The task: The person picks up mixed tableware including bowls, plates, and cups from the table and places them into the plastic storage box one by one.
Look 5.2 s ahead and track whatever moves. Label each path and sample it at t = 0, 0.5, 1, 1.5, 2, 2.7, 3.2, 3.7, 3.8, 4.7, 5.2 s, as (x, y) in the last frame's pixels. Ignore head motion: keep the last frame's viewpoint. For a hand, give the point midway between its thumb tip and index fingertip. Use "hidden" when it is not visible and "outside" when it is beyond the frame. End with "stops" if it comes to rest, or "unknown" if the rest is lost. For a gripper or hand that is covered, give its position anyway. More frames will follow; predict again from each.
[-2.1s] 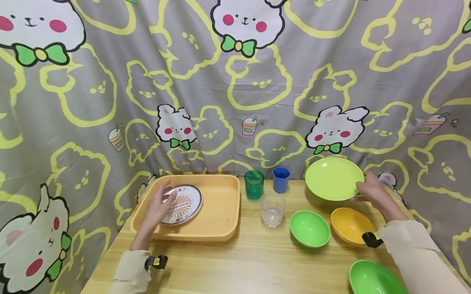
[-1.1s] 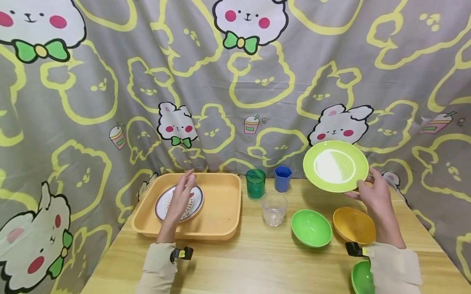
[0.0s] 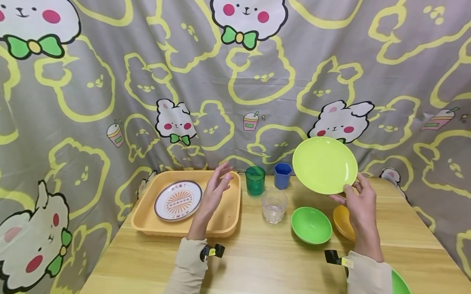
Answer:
lime green plate: (325, 166) (307, 168) (292, 173) (274, 183) (267, 188) (266, 189) (261, 186) (241, 178) (239, 178) (194, 180) (176, 188)
left hand: (229, 169) (241, 173) (250, 180) (247, 179) (245, 182) (244, 183) (239, 181) (220, 176) (218, 177) (173, 183) (155, 190)
right hand: (351, 178) (335, 178) (321, 180) (304, 183) (295, 185) (294, 185) (293, 184) (301, 185) (302, 186) (329, 206) (350, 210)

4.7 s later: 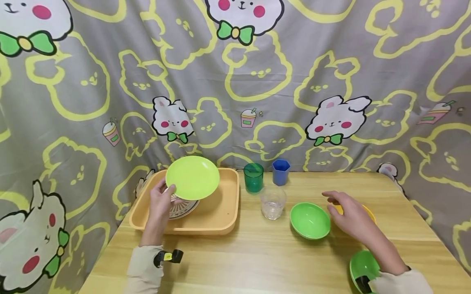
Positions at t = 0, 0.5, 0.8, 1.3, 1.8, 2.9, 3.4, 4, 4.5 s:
lime green plate: (192, 178) (175, 186) (172, 190) (174, 195) (172, 197) stops
orange bowl: (364, 214) (364, 214) (364, 214) (364, 214) (358, 220) (357, 221) (363, 214) (360, 202) (344, 193)
left hand: (171, 182) (153, 189) (149, 192) (148, 197) (146, 202) (150, 198) (153, 194) (164, 185) (174, 181)
right hand: (327, 202) (348, 205) (363, 205) (373, 207) (374, 212) (373, 214) (379, 203) (377, 191) (362, 184)

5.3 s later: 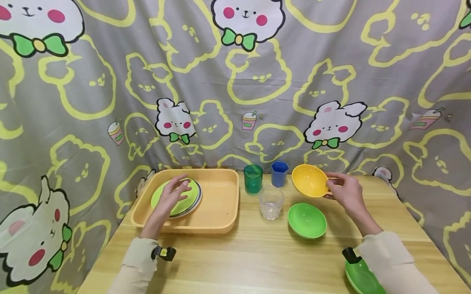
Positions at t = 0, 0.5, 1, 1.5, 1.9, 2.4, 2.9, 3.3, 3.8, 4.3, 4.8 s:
orange bowl: (311, 180) (298, 179) (288, 181) (274, 181) (267, 184) (259, 185) (250, 188) (248, 189) (248, 189) (235, 183) (219, 180)
left hand: (186, 179) (189, 179) (195, 178) (204, 177) (212, 177) (227, 179) (235, 179) (235, 183) (234, 183) (222, 181) (206, 181)
right hand: (329, 179) (315, 177) (305, 176) (290, 176) (282, 177) (274, 180) (266, 181) (263, 183) (262, 183) (268, 182) (282, 190)

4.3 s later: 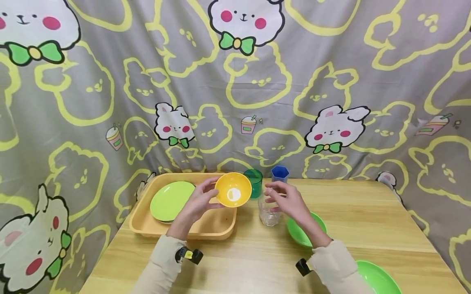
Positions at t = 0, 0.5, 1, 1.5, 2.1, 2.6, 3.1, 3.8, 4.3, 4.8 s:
orange bowl: (233, 189) (219, 183) (215, 186) (216, 189) stops
green bowl: (305, 230) (305, 230) (305, 230) (305, 230) (305, 229) (306, 228) (315, 222) (320, 204) (314, 191) (303, 186)
left hand: (221, 186) (205, 186) (206, 191) (208, 192) (209, 192) (208, 187) (205, 184) (206, 181) (218, 180) (228, 178)
right hand: (267, 189) (281, 197) (292, 205) (306, 213) (313, 218) (318, 218) (329, 213) (337, 199) (332, 189) (322, 184)

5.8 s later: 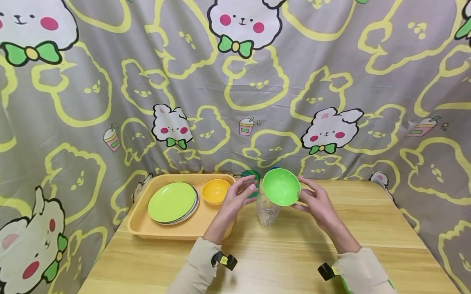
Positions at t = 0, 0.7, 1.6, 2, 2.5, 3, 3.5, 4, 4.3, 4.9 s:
green bowl: (282, 187) (271, 194) (270, 197) (265, 196) (244, 188) (221, 184) (216, 187) stops
green bowl: (345, 283) (345, 283) (345, 283) (345, 283) (345, 283) (345, 283) (345, 283) (345, 283) (345, 283) (382, 284)
left hand: (255, 182) (259, 187) (258, 189) (252, 187) (231, 183) (209, 181) (202, 185) (202, 187) stops
right hand: (300, 187) (289, 190) (288, 193) (287, 197) (299, 219) (320, 231) (340, 242) (354, 254) (357, 259) (362, 262)

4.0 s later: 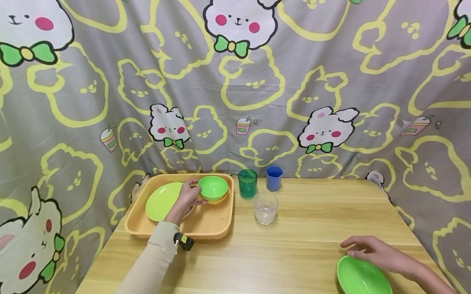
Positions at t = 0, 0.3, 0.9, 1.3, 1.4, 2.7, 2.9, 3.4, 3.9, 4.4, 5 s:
green bowl: (364, 278) (364, 278) (366, 277) hidden hidden (352, 222) (346, 212) (321, 193) (311, 187) (299, 186) (281, 187)
left hand: (199, 186) (200, 188) (200, 189) (199, 188) (199, 187) (199, 178) (200, 176) (209, 176) (220, 176) (232, 178) (241, 180)
right hand: (349, 252) (353, 257) (357, 259) unknown

